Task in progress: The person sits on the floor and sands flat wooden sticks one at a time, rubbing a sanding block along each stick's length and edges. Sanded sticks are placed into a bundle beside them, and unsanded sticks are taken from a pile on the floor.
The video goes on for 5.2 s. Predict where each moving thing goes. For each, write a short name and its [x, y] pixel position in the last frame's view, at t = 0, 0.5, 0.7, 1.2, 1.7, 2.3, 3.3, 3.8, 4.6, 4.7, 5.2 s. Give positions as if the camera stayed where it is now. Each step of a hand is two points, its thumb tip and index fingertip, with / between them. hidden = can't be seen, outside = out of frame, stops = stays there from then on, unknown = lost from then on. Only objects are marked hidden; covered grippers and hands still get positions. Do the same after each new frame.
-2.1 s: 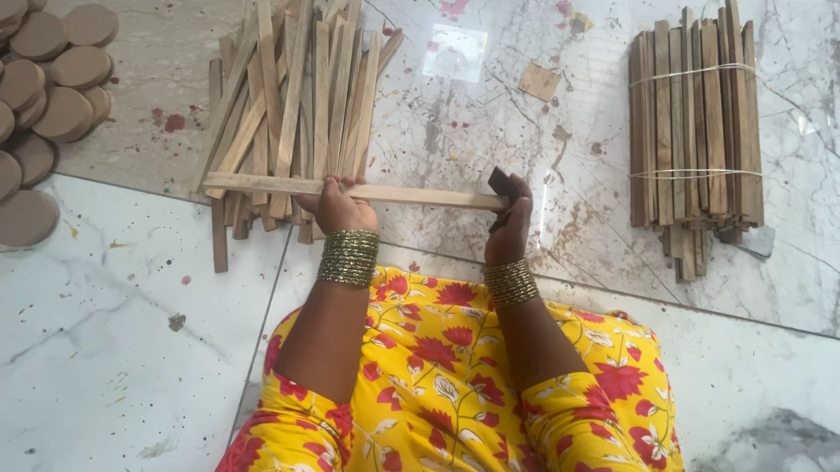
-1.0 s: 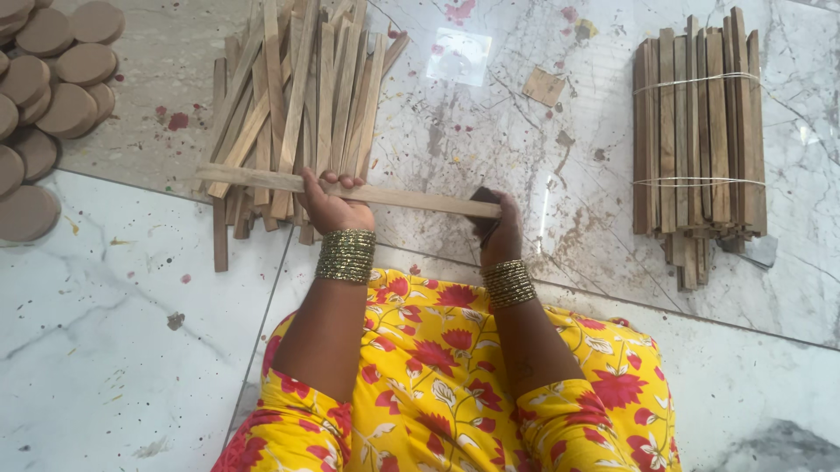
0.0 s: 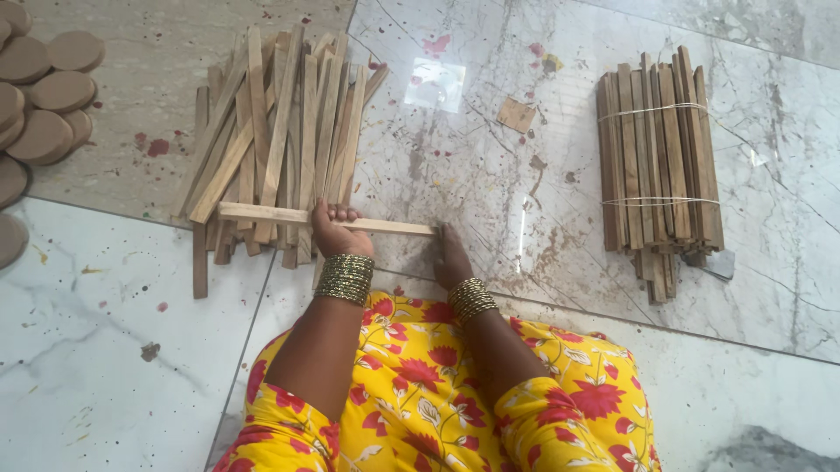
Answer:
pale flat wooden stick: [331, 220] [341, 224] [338, 222] [341, 223] [341, 222] [351, 221] [367, 217] [387, 214] [417, 206] stops
dark sanding block: [440, 236] [438, 231] [440, 232] [423, 232] [428, 225] [421, 222] [404, 218] [481, 220] [446, 199] [426, 196] [460, 209]
left hand: [314, 190]/[325, 211] [317, 197]/[330, 215] [316, 196]/[332, 213] [306, 199]/[322, 210] [302, 202]/[309, 210] [322, 197]/[323, 204] [354, 194]/[362, 194] [281, 196]/[295, 183] [352, 193]/[370, 184] [355, 195]/[368, 188] [357, 189]/[363, 182]
right hand: [437, 246]/[440, 212] [446, 249]/[427, 223] [438, 235]/[430, 222] [433, 250]/[420, 216] [429, 250]/[423, 212] [433, 246]/[419, 206] [425, 256]/[406, 217] [472, 227]/[484, 201] [457, 240]/[446, 195] [440, 244]/[428, 200] [463, 242]/[451, 197]

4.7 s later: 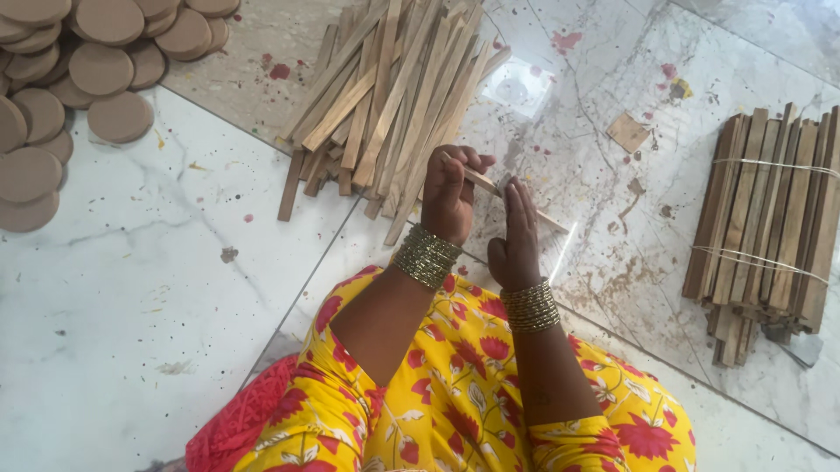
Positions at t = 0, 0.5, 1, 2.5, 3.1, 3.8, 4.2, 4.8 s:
dark sanding block: [508, 189] [536, 212] [564, 239] [518, 206] [541, 215] [531, 216] [564, 227] [543, 220]
left hand: [450, 166]/[462, 163] [453, 161]/[458, 156] [457, 164]/[469, 162] [423, 156]/[432, 153] [423, 157]/[432, 154] [418, 158]/[436, 170] [415, 156]/[426, 177] [408, 151]/[417, 174]
right hand: [505, 240]/[510, 193] [528, 244]/[532, 197] [557, 245]/[566, 215] [514, 249]/[511, 202] [533, 245]/[538, 198] [529, 242]/[523, 204] [553, 248]/[560, 213] [539, 241]/[539, 207]

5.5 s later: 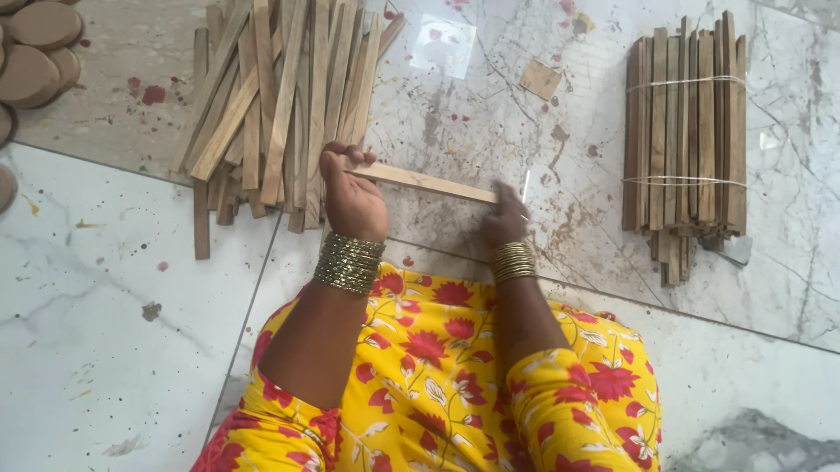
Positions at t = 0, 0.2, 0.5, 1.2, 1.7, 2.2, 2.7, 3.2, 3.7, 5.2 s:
pale flat wooden stick: [430, 184] [434, 183] [433, 185] [431, 183] [426, 184] [430, 187] [430, 193] [436, 196] [425, 187] [301, 113]
dark sanding block: [503, 195] [506, 198] [417, 178] [447, 176] [444, 179] [472, 184] [502, 198] [517, 202] [508, 201] [360, 138]
left hand: [324, 156]/[343, 150] [333, 152]/[344, 143] [329, 159]/[336, 149] [325, 156]/[331, 149] [321, 151]/[339, 163] [301, 152]/[340, 171] [319, 158]/[335, 181] [324, 160]/[336, 183] [305, 163]/[344, 163] [232, 192]/[233, 167]
right hand: [494, 211]/[493, 179] [500, 209]/[502, 178] [434, 226]/[414, 182] [451, 217]/[440, 171] [444, 222]/[443, 175] [470, 213]/[469, 173] [498, 218]/[507, 181] [500, 217]/[509, 184] [495, 214]/[504, 182] [368, 175]/[359, 117]

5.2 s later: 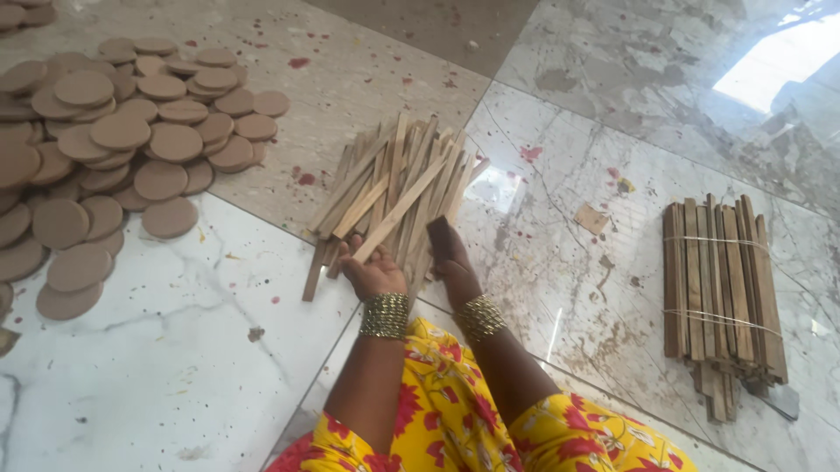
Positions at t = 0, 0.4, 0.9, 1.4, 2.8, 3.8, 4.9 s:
dark sanding block: [440, 236] [409, 223] [521, 307] [638, 356] [660, 362] [627, 357] [672, 394]
reddish-brown flat wooden stick: hidden hidden hidden hidden hidden [643, 277] [648, 365]
left hand: [332, 257]/[337, 239] [385, 236]/[379, 225] [387, 233]/[363, 255] [450, 231]/[410, 220] [541, 338]/[534, 322] [627, 327]/[646, 354] [656, 446]/[652, 448]
right hand: [440, 265]/[441, 221] [403, 253]/[401, 205] [526, 343]/[524, 292] [641, 388]/[648, 353] [670, 370]/[680, 357] [619, 360]/[638, 342] [687, 410]/[672, 378]

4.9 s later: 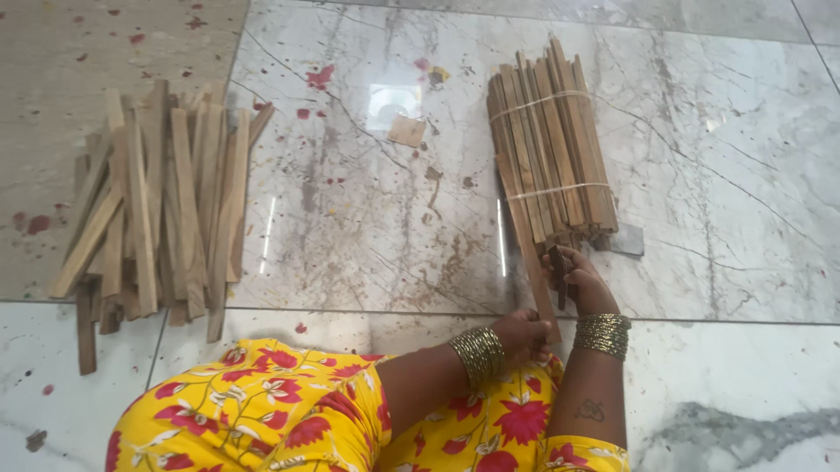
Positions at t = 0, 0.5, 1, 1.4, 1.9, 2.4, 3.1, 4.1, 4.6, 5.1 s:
dark sanding block: [556, 266] [548, 247] [560, 254] [590, 262] [471, 241] [438, 252] [457, 244] [300, 253] [421, 230] [459, 241]
reddish-brown flat wooden stick: [528, 249] [547, 288] [565, 306] [596, 307] [434, 256] [363, 252] [364, 251] [358, 246] [357, 245] [348, 246]
left hand: [551, 322]/[552, 323] [568, 355]/[572, 357] [574, 376]/[580, 374] [592, 426]/[572, 340] [428, 308]/[428, 308] [321, 249]/[326, 241] [298, 257]/[307, 243] [260, 240]/[265, 229] [235, 237]/[259, 230] [241, 233]/[254, 227]
right hand: [570, 277]/[555, 250] [552, 257]/[542, 236] [548, 271]/[550, 239] [581, 272]/[575, 244] [466, 240]/[459, 233] [425, 250]/[434, 232] [454, 259]/[456, 223] [336, 296]/[303, 261] [421, 252]/[412, 218] [452, 246]/[452, 224]

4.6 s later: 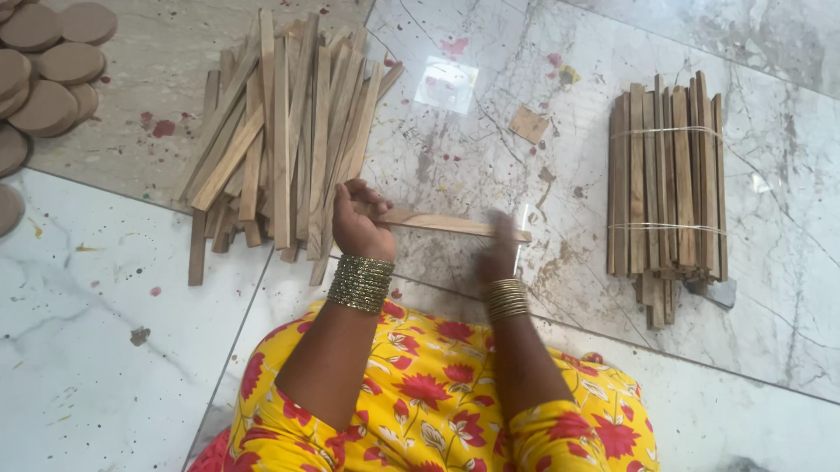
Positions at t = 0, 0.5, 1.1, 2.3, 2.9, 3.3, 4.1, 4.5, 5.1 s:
dark sanding block: [500, 224] [529, 244] [504, 228] [414, 210] [402, 212] [524, 239] [494, 220] [510, 231] [511, 239]
left hand: [337, 186]/[360, 185] [352, 186]/[363, 182] [331, 195]/[351, 209] [317, 181]/[348, 207] [324, 181]/[349, 208] [334, 178]/[357, 205] [341, 183]/[362, 208] [334, 186]/[356, 204] [340, 185]/[361, 212]
right hand: [494, 245]/[495, 210] [521, 247]/[525, 225] [505, 244]/[503, 218] [435, 263]/[415, 221] [427, 267]/[406, 223] [526, 251]/[528, 218] [491, 255]/[488, 211] [496, 249]/[500, 213] [508, 244]/[502, 221]

